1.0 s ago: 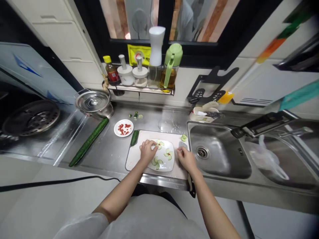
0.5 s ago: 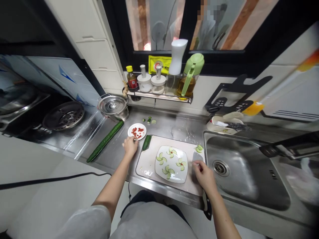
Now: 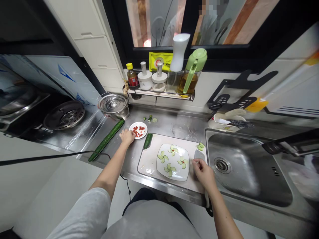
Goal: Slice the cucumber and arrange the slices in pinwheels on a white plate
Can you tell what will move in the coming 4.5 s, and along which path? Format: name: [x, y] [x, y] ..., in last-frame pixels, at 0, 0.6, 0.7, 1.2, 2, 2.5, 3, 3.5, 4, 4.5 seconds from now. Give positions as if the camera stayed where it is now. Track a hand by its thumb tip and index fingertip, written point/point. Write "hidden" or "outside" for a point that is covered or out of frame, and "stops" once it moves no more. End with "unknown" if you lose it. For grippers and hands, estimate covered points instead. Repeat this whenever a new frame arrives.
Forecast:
small red chili piece: [134, 134] [145, 140] [154, 148] [168, 166] [168, 170] stops
left hand: [134, 134]/[134, 135] [145, 140]/[145, 140] [153, 147]/[152, 147] [166, 165]/[166, 165] [167, 167]/[166, 166] [168, 168]/[168, 166] [168, 168]/[167, 166] [167, 167]/[166, 164] [160, 160]/[160, 159] [138, 140]/[137, 138]
right hand: [193, 161]/[193, 163] [188, 164]/[188, 165] [182, 164]/[181, 165] [171, 168]/[169, 167] [172, 171]/[171, 171] [172, 171]/[171, 172] [170, 169]/[170, 171] [174, 169]/[173, 169] [190, 167]/[188, 168] [192, 165]/[190, 166]

